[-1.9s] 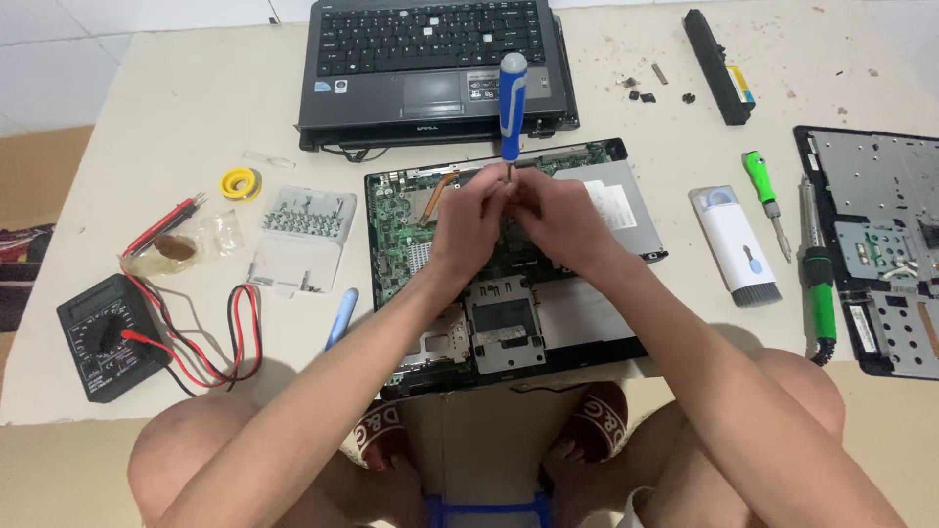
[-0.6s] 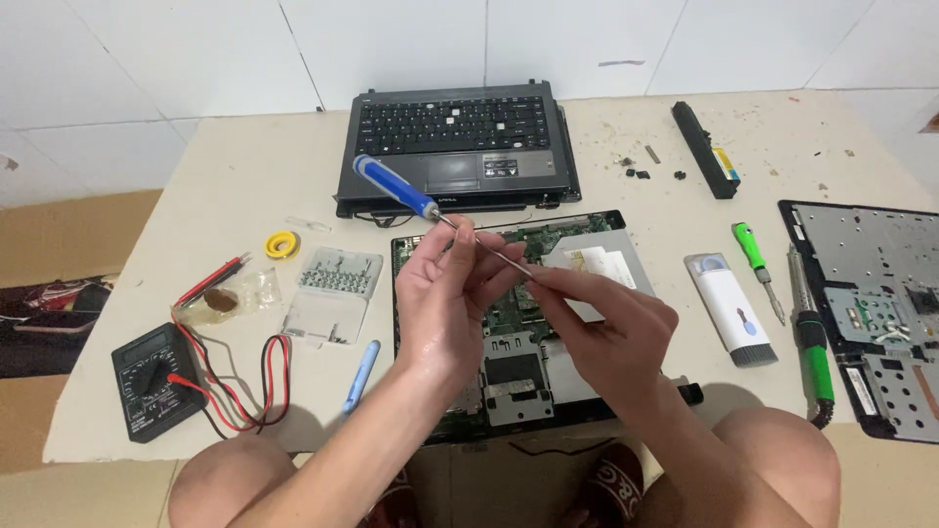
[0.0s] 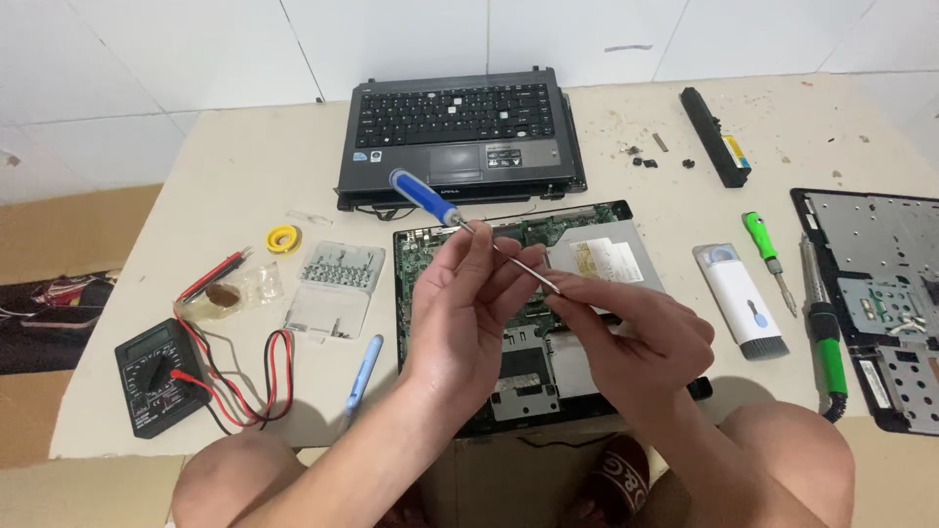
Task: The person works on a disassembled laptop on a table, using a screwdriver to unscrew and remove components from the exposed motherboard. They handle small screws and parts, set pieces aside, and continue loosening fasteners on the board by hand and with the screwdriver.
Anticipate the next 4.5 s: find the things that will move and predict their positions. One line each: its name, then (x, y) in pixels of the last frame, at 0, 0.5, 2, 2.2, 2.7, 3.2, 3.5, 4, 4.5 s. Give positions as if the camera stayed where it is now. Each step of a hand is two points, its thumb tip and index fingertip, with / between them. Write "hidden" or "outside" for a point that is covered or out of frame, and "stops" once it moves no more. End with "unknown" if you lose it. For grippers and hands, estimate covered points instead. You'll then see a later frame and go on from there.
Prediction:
blue and grey screwdriver: (461, 223) (455, 217) (545, 201) (538, 210) stops
left hand: (477, 233)/(496, 236) (478, 230)/(495, 232) (542, 228)/(546, 242) (531, 235)/(540, 237) (532, 235)/(534, 242) (535, 237)/(541, 240) (535, 239)/(539, 240) (535, 239)/(539, 241) (538, 242)/(544, 246)
right hand: (559, 290)/(574, 282) (553, 288)/(568, 280) (530, 230)/(537, 241) (528, 231)/(538, 247) (526, 234)/(538, 246) (529, 233)/(538, 248) (531, 229)/(538, 246) (530, 235)/(541, 250) (528, 243)/(538, 252)

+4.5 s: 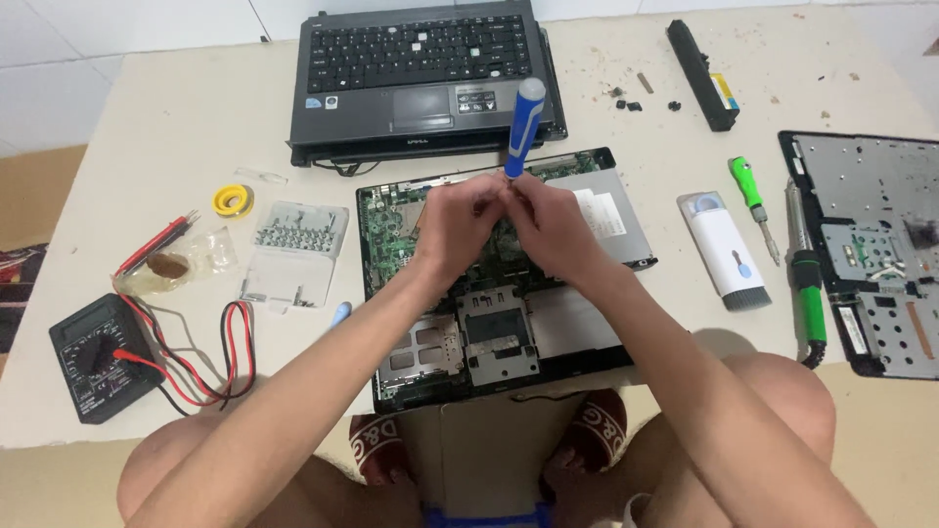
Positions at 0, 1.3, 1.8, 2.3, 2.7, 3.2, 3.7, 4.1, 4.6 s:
blue and grey screwdriver: (515, 163) (500, 168) (510, 171) (514, 176) (521, 180) (517, 179) (518, 180) (497, 168) (488, 172)
left hand: (512, 194)/(518, 198) (507, 206)/(513, 196) (505, 208)/(514, 207) (512, 212)/(516, 197) (510, 213)/(513, 205) (513, 213)/(516, 212) (516, 220)/(514, 217) (502, 210)/(505, 216) (498, 218)/(503, 223)
right hand: (500, 195)/(512, 205) (478, 139)/(511, 108) (478, 136)/(540, 112) (480, 148)/(541, 129) (492, 152)/(550, 137) (480, 151)/(525, 119) (516, 140)/(539, 138) (494, 157)/(489, 131) (483, 167)/(476, 141)

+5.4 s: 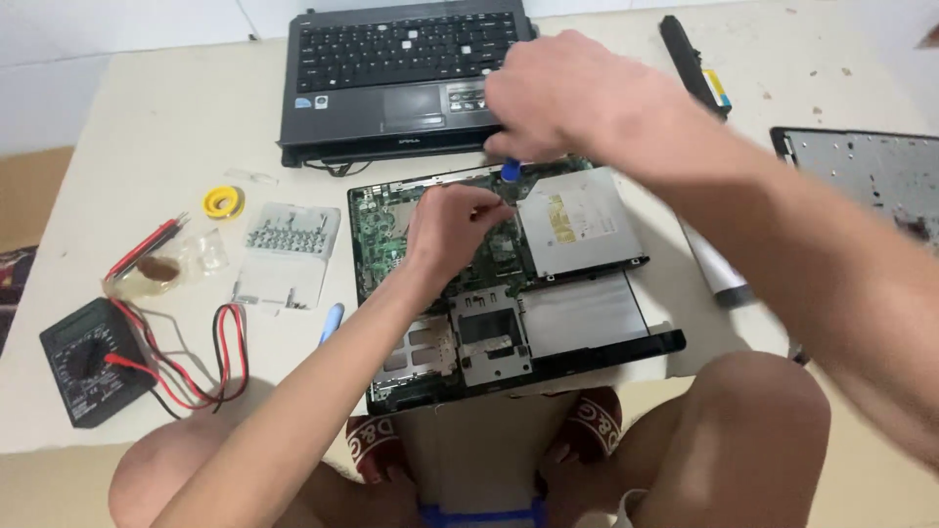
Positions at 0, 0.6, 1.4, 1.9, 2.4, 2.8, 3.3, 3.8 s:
blue and grey screwdriver: (511, 170) (510, 163) (521, 167) (502, 171) (525, 156) (520, 159) (536, 165) (565, 175)
left hand: (510, 210)/(495, 221) (500, 211)/(497, 222) (459, 269)/(452, 256) (508, 281)/(494, 247) (523, 284)/(493, 254) (526, 286)/(489, 251) stops
right hand: (497, 140)/(531, 120) (491, 132)/(546, 120) (526, 110)/(543, 121) (496, 156)/(500, 143) (521, 128)/(545, 93) (507, 137)/(564, 116) (530, 139)/(604, 141) (568, 140)/(643, 159)

